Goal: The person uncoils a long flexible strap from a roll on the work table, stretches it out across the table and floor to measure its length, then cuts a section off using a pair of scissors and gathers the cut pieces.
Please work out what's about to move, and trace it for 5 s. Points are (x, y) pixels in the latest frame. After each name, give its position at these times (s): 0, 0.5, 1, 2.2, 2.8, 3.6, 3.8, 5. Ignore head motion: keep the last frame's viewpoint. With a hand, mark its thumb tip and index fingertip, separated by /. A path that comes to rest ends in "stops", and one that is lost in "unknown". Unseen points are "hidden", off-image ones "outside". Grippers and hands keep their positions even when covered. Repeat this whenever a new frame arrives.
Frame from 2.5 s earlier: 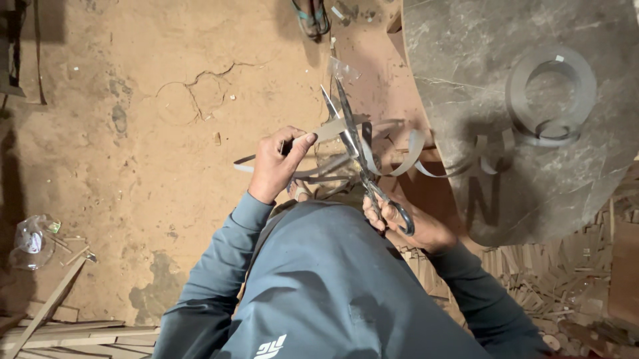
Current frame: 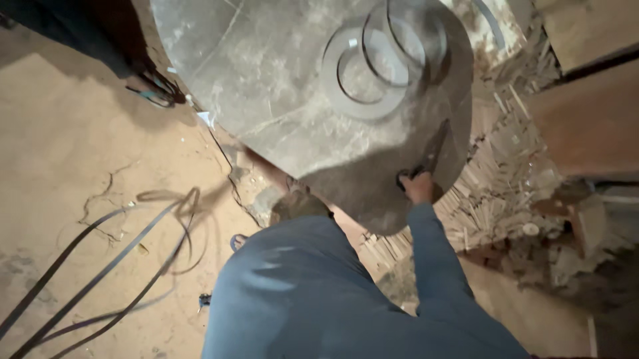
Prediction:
large metal scissors: (427, 165) (411, 168) stops
bunch of long grey strap lengths: hidden hidden (163, 196) (66, 311) (71, 314) (37, 351) (36, 350) outside
right hand: (400, 169)/(414, 170) (360, 59)/(374, 57) (270, 191)/(271, 188) (230, 217)/(234, 210) (11, 353)/outside (77, 328)/(91, 318) (79, 332)/(63, 317) (139, 277)/(155, 268)

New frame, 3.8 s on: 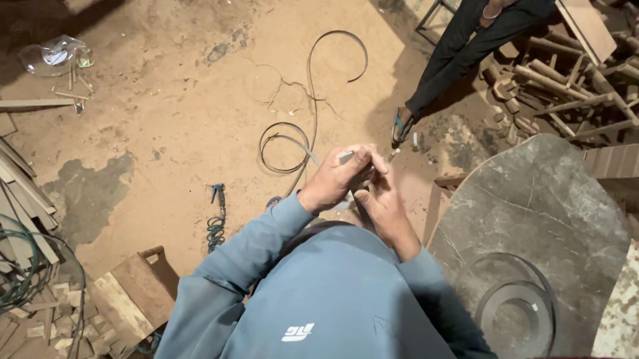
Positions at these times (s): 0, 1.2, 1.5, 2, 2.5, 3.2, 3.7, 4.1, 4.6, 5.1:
bunch of long grey strap lengths: (351, 168) (274, 124) (349, 174) (266, 116) (351, 188) (303, 176) (328, 192) (308, 167) (337, 206) (288, 167)
left hand: (362, 149)/(376, 168) outside (332, 140)/(327, 145) (80, 3)/(96, 13) (352, 160)/(348, 165) (280, 104)/(279, 115) (298, 157)/(305, 155) (234, 100)/(231, 112) (336, 180)/(330, 182) (206, 95)/(203, 110)
right hand: (356, 189)/(361, 173) (360, 202)/(361, 208) (354, 185)/(353, 198) (401, 209)/(402, 221) (356, 176)/(360, 193) (378, 209)/(381, 223) (373, 216)/(381, 231) (410, 224)/(414, 239) (344, 197)/(345, 210) (410, 229)/(413, 245)

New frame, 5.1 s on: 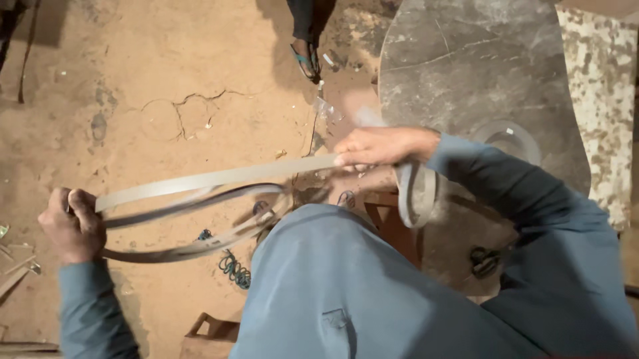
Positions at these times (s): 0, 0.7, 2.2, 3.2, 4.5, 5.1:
large metal scissors: (487, 259) (487, 259) (487, 259) (487, 259) (424, 244) (406, 209)
bunch of long grey strap lengths: (200, 197) (246, 185) (295, 166) (388, 169) (348, 151) (356, 168)
left hand: (77, 195)/(90, 207) (208, 170)/(209, 174) (317, 175)/(310, 177) (377, 163)/(373, 152) (352, 134)/(347, 122) (361, 167)/(354, 154)
right hand: (339, 166)/(354, 175) (279, 184)/(295, 192) (313, 194)/(329, 192) (492, 216)/(502, 216) (456, 288)/(416, 277) (428, 236)/(398, 241)

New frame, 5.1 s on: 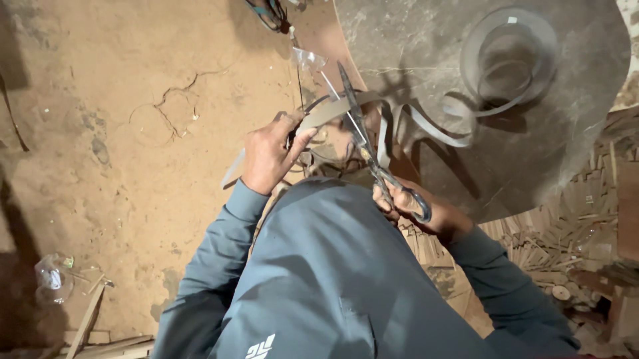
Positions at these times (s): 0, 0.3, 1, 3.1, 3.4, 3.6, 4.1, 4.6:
large metal scissors: (373, 166) (371, 165) (369, 167) (479, 193) hidden hidden hidden hidden
bunch of long grey strap lengths: (308, 135) (309, 135) (308, 141) hidden (146, 152) (219, 122) (210, 126) (211, 124)
right hand: (399, 193)/(376, 201) (397, 194)/(374, 199) (377, 200)/(383, 204) outside unknown

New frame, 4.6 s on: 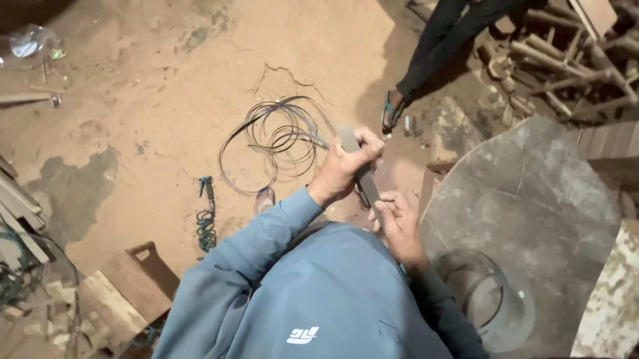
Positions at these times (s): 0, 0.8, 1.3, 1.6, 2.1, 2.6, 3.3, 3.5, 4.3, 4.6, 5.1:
bunch of long grey strap lengths: (354, 160) (375, 178) (365, 170) (349, 168) (351, 162) (234, 86) (375, 175) (286, 111) (331, 166) (293, 140) (214, 89)
left hand: (378, 147)/(376, 154) (408, 178)/(420, 168) (396, 168)/(409, 159) (347, 138)/(355, 163) (332, 105)/(339, 137) outside (383, 158)/(374, 160) (221, 20)/(220, 15) (349, 140)/(342, 145) (349, 152)/(337, 154) (155, 30)/(154, 43)
right hand: (377, 203)/(374, 198) (384, 210)/(392, 185) (374, 188)/(363, 180) (361, 186)/(357, 174) (358, 180)/(358, 188) (381, 206)/(377, 209) (379, 190)/(378, 203) (396, 208)/(399, 218) (343, 165)/(345, 179) (344, 182)/(346, 196) (388, 199)/(395, 207)

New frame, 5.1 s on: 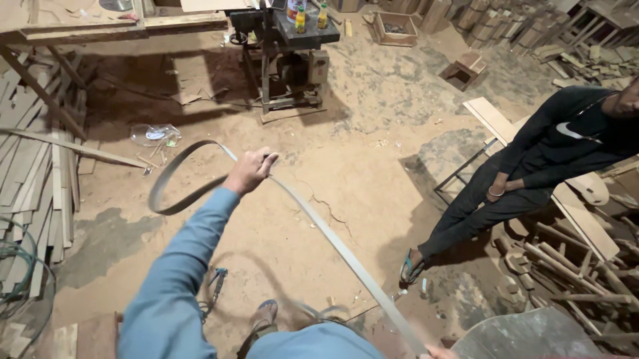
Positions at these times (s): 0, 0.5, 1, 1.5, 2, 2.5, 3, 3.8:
bunch of long grey strap lengths: (295, 197) (364, 282) (316, 229) (318, 258) (327, 278) (358, 314) (369, 307) (359, 306)
left hand: (278, 155)/(272, 161) (368, 257)/(363, 262) (300, 175)/(297, 180) (361, 268)/(360, 266) (307, 211)/(303, 211) (366, 277)/(367, 284) (377, 284)/(368, 286) (353, 255)/(353, 258)
right hand: (403, 339)/(409, 351) (363, 278)/(363, 291) (408, 342)/(413, 355) (366, 296)/(368, 310) (414, 355)/outside (374, 322)/(376, 335) (370, 308)/(365, 325) (388, 325)/(385, 342)

